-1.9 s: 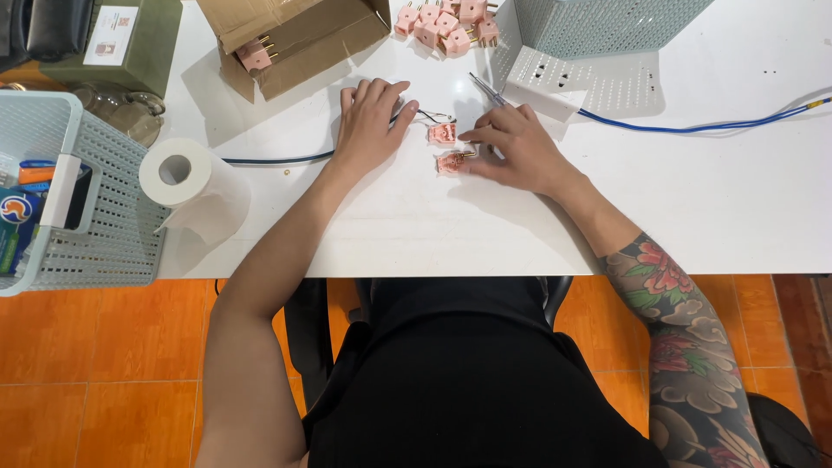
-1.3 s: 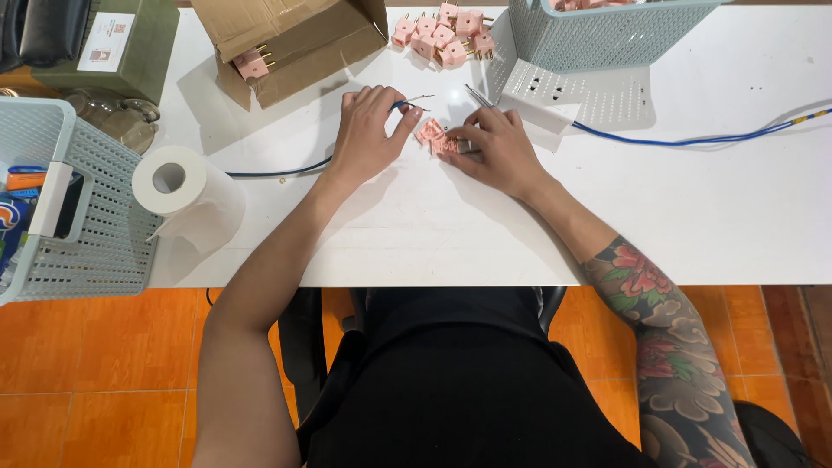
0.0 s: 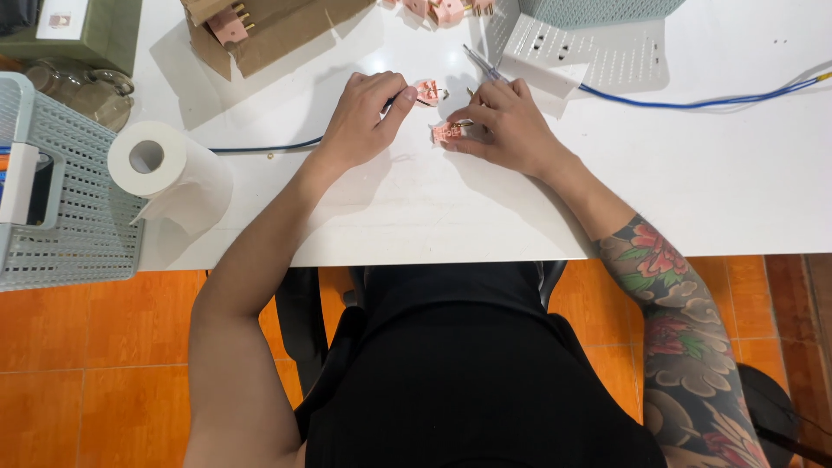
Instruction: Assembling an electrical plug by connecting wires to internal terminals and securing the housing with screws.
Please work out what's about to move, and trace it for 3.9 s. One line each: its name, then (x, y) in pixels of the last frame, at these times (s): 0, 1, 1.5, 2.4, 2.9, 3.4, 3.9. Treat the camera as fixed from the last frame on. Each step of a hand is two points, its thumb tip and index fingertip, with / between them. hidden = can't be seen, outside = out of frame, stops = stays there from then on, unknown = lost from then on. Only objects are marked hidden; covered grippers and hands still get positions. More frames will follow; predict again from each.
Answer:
brass plug pin with terminal: (463, 124) (460, 125) (454, 123) (470, 106) (465, 111) (460, 117) (456, 124)
left hand: (410, 90)/(394, 112) (445, 142)/(426, 124) (433, 120)/(427, 118) (433, 100)/(426, 119) (439, 110)/(432, 123) (441, 116)/(434, 126) (446, 151)/(441, 114)
right hand: (446, 146)/(450, 123) (466, 129)/(465, 122) (458, 126)/(458, 120) (466, 110)/(466, 103) (461, 115)/(462, 109) (456, 121)/(457, 116) (455, 127)/(457, 120)

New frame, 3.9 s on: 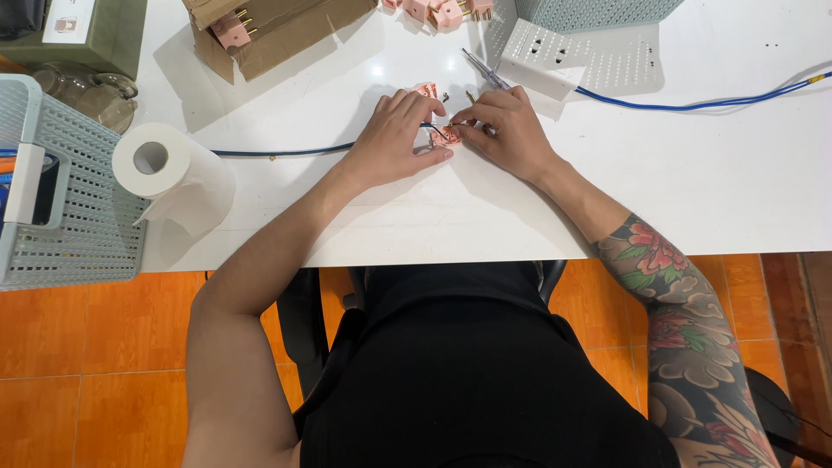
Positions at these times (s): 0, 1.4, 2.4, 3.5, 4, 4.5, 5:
clear-handled screwdriver: (482, 69) (482, 69) (518, 69) (480, 101) (467, 93) (466, 94) (457, 98)
left hand: (447, 152)/(442, 116) (433, 137)/(445, 128) stops
right hand: (455, 129)/(457, 122) (464, 130)/(460, 128) (519, 67)/(522, 50) (488, 97)/(492, 80) (463, 94)/(466, 64) (454, 94)/(457, 62) (456, 94)/(457, 69)

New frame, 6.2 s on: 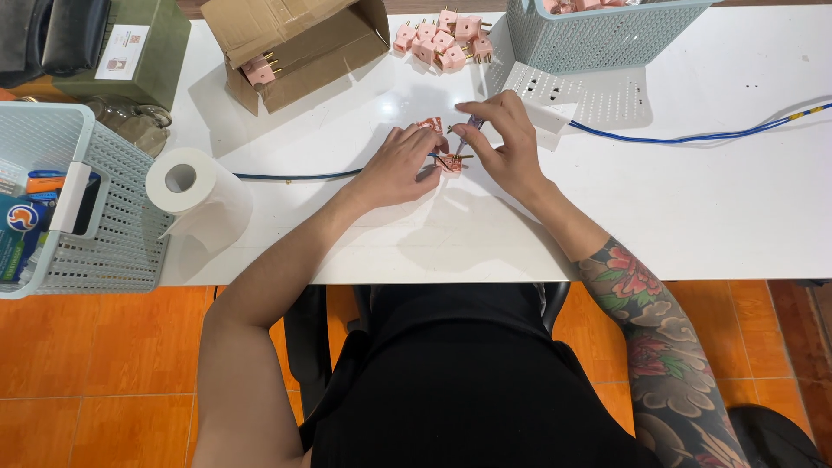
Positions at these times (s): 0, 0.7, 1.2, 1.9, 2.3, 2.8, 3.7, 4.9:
clear-handled screwdriver: (469, 131) (467, 129) (468, 130) (465, 130) (469, 128) (495, 101) (492, 110) (485, 104)
right hand: (462, 126)/(461, 104) (473, 124)/(460, 102) (463, 125)/(463, 104) (470, 123)/(460, 99) (467, 126)/(463, 102) (505, 113)/(511, 106) (499, 127)/(503, 111) (484, 131)/(482, 123)

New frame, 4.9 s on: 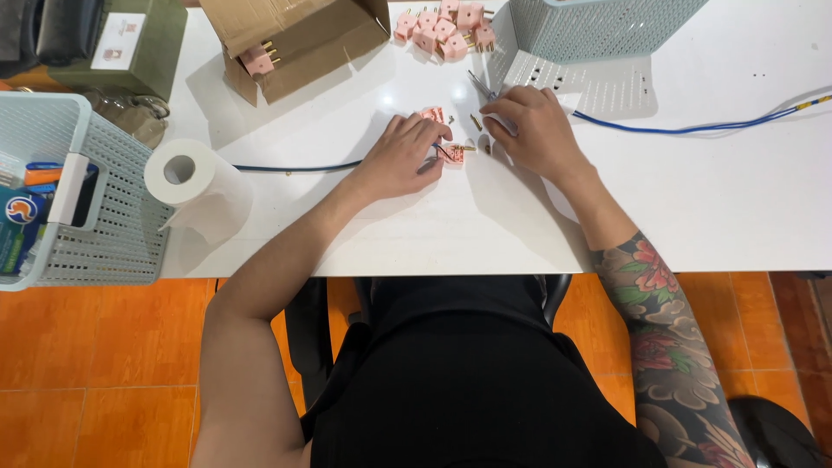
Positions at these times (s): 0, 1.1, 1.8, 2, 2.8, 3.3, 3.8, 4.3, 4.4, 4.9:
small brass screw terminal: (489, 148) (486, 148) (457, 139) stops
left hand: (440, 161)/(448, 138) (431, 141)/(440, 130) (453, 145)/(455, 137) (454, 144)/(455, 136) stops
right hand: (486, 120)/(484, 112) (485, 150)/(489, 144) (448, 145)/(447, 140) (444, 146)/(443, 145) (452, 136)/(450, 132) (450, 142)/(449, 136) (450, 146)/(448, 141) (446, 140)/(445, 138) stops

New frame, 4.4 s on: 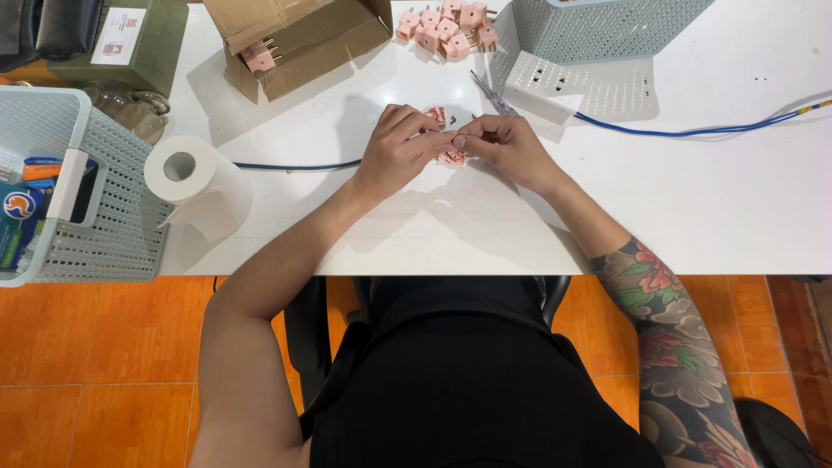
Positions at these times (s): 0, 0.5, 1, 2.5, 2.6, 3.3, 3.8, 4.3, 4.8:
brass plug pin: (477, 123) (477, 123) (477, 123) (477, 123) (477, 123) (477, 123) (476, 117) (459, 125) (459, 123)
left hand: (452, 142)/(451, 137) (451, 140)/(450, 138) (454, 141)/(454, 135) (450, 142)/(450, 133) (450, 141)/(450, 133) (442, 122)/(442, 123) (443, 124)/(444, 122) stops
right hand: (449, 143)/(448, 140) (452, 139)/(451, 137) (453, 139)/(456, 138) (458, 137)/(457, 136) (457, 138)/(456, 137) (490, 117)/(488, 116) (484, 116)/(489, 114) (463, 126)/(460, 123) (466, 124)/(459, 119)

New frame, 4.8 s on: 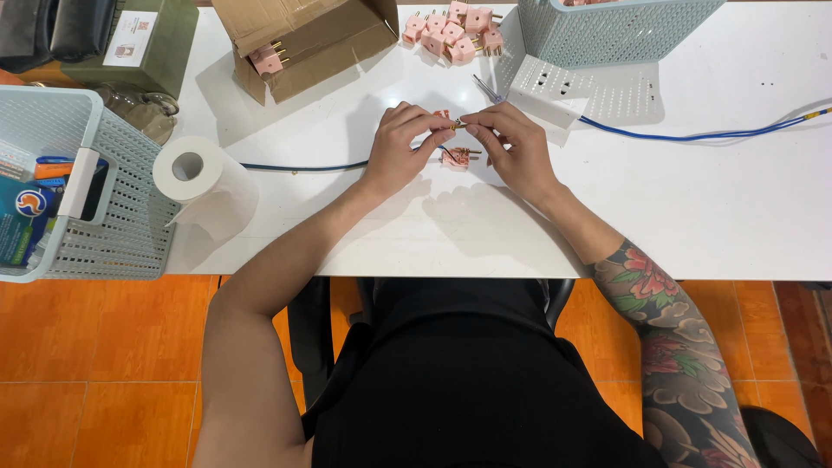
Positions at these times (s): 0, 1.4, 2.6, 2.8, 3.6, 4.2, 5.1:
brass plug pin: (464, 125) (462, 130) (460, 133) (462, 134) (471, 152) stops
small brass screw terminal: (456, 125) (457, 128) hidden hidden (464, 151) stops
left hand: (451, 130)/(453, 126) (453, 133)/(457, 129) (455, 138)/(457, 132) (457, 139)/(460, 133) (450, 157)/(455, 157) (454, 154)/(455, 155) (455, 152)/(453, 150)
right hand: (471, 126)/(464, 121) (467, 130)/(465, 126) (469, 136)/(468, 135) (471, 134)/(470, 135) (477, 153)/(476, 149) (473, 155)/(471, 151) (472, 154)/(470, 147)

